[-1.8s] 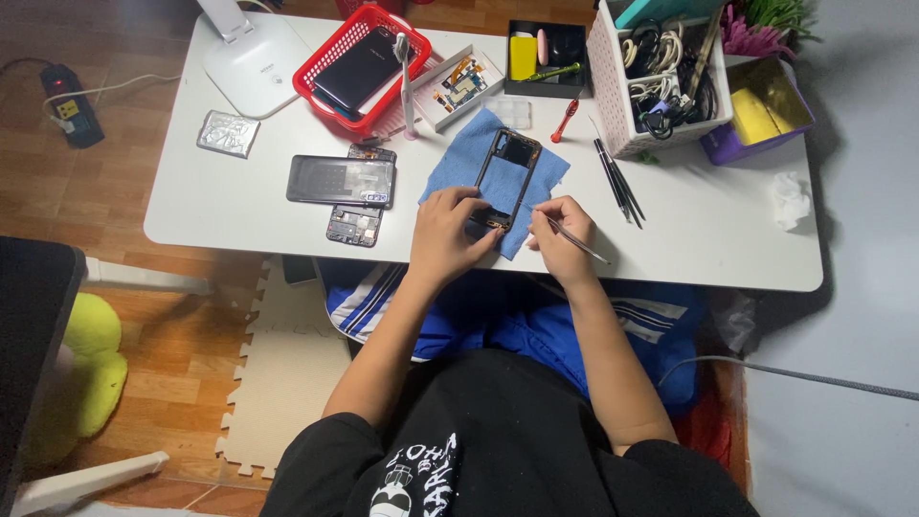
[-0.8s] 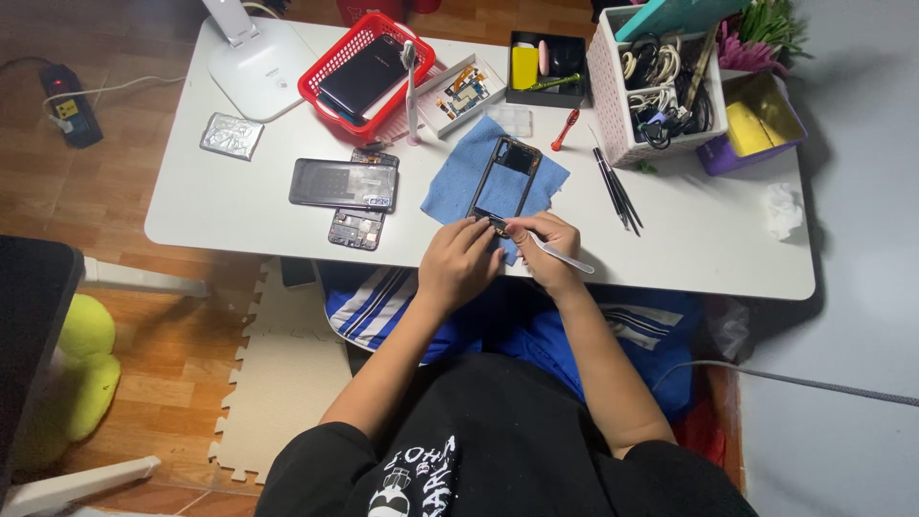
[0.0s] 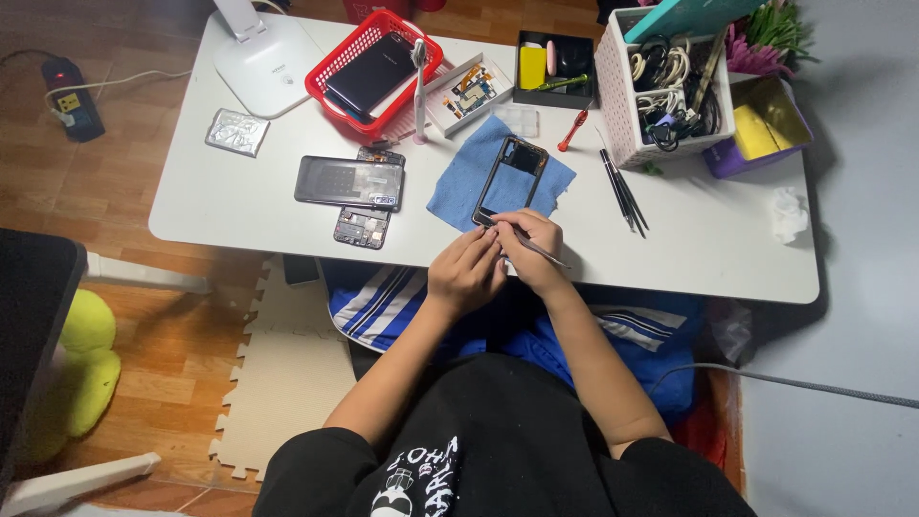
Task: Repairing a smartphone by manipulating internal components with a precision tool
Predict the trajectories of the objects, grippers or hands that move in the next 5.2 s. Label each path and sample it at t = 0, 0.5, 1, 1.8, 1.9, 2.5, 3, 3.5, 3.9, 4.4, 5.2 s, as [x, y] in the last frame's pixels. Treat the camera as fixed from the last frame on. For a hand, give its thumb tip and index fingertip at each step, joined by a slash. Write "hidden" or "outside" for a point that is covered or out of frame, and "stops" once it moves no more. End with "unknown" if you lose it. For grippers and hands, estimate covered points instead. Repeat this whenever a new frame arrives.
thin metal pry tool: [527, 243] [529, 244] [527, 242] [557, 220] [553, 221] [537, 226] [539, 208] [542, 190] [542, 190] [543, 189] [538, 178]
right hand: [502, 221]/[494, 216] [504, 221]/[494, 218] [502, 218]/[494, 215] [519, 210]/[516, 207] [516, 213]/[514, 208] [501, 220]/[501, 213] [500, 210]/[499, 204] [502, 203]/[498, 198] [502, 201]/[497, 196] [503, 202]/[498, 198] [500, 194]/[494, 194]

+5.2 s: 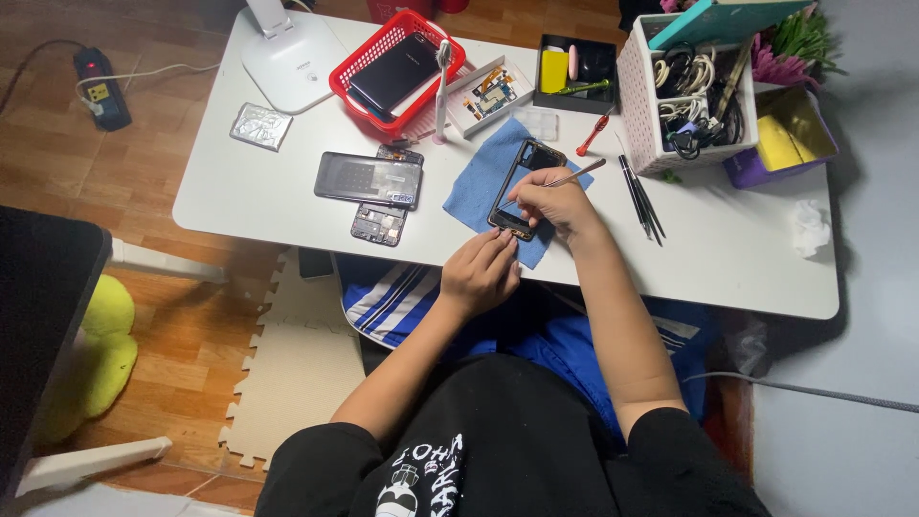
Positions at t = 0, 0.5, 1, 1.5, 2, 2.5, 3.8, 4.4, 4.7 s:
thin metal pry tool: [556, 182] [558, 188] [559, 199] [559, 200] [553, 226] [546, 235] [539, 257] [548, 226] [542, 194]
right hand: [517, 198]/[511, 197] [517, 197]/[512, 199] [521, 204]/[520, 192] [519, 208]/[521, 200] [517, 222]/[516, 212] [513, 230]/[513, 221] [507, 235]/[500, 228] [539, 216]/[532, 219] [528, 184]/[524, 196]

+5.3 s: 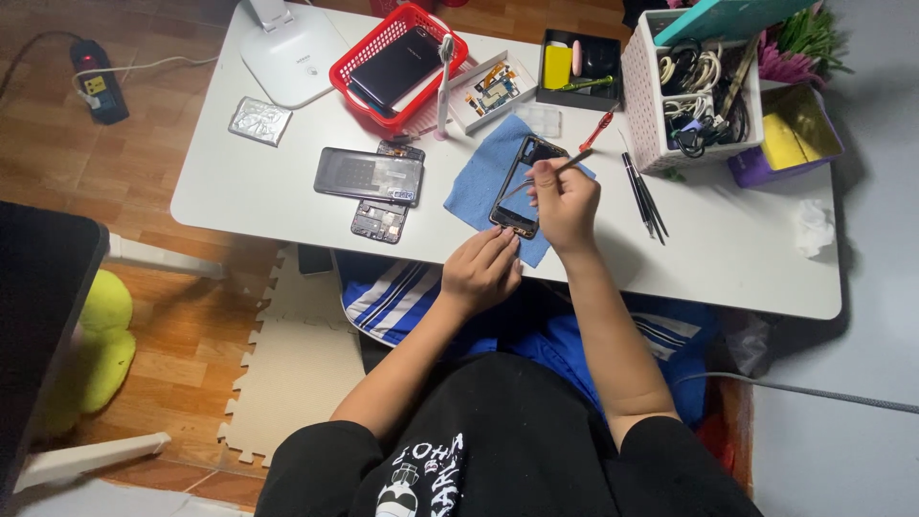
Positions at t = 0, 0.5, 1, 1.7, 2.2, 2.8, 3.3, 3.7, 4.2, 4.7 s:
thin metal pry tool: [547, 174] [576, 203] [576, 205] [578, 204] [576, 199] [582, 196] [582, 197] [582, 198] [580, 197] [574, 204]
left hand: [521, 259]/[518, 239] [521, 259]/[519, 240] [522, 258]/[521, 241] [527, 229]/[523, 237] [524, 221]/[522, 226] [525, 234]/[526, 223] [524, 233]/[524, 226] [524, 232]/[523, 228] [522, 231]/[522, 230] [518, 228]/[516, 230]
right hand: [543, 159]/[530, 178] [590, 182]/[574, 183] [588, 183]/[578, 174] [587, 184]/[570, 184] [560, 190]/[549, 201] [564, 188]/[554, 200] [566, 187]/[554, 199] [565, 188]/[554, 200] [562, 189]/[553, 201] [558, 196]/[550, 206]

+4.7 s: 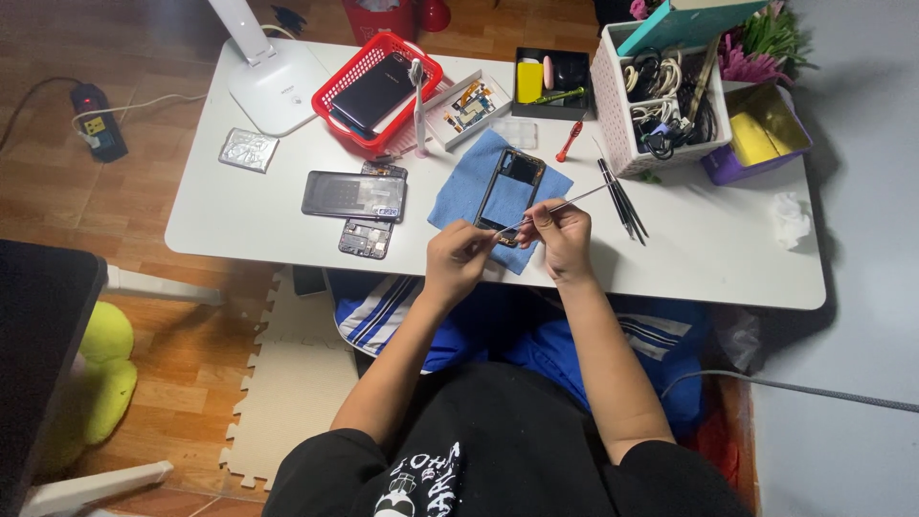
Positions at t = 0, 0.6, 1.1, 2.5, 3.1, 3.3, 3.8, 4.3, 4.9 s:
thin metal pry tool: [551, 210] [555, 210] [553, 210] [584, 154] stops
left hand: [497, 236]/[495, 238] [494, 234]/[491, 244] [494, 236]/[495, 244] [514, 245]/[502, 238] [535, 223]/[533, 195] stops
right hand: [535, 203]/[528, 213] [516, 215]/[512, 224] [517, 214]/[514, 224] [554, 156]/[548, 174] stops

